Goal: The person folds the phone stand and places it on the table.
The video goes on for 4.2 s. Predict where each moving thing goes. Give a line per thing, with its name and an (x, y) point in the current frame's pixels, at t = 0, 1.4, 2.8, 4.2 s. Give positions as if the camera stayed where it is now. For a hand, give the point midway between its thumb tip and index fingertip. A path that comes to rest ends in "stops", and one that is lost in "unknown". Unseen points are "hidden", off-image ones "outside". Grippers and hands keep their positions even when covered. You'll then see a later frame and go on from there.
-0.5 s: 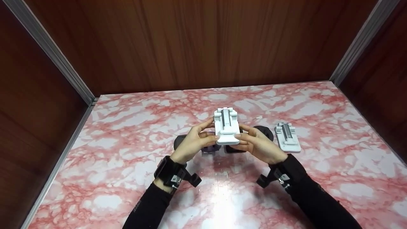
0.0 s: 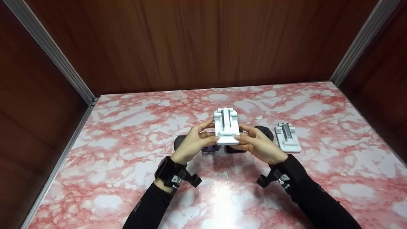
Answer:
white folding phone stand: (226, 126) (228, 126) (184, 125) (156, 145)
left hand: (220, 125) (220, 125) (177, 127) (150, 145)
right hand: (236, 128) (236, 130) (244, 128) (248, 130)

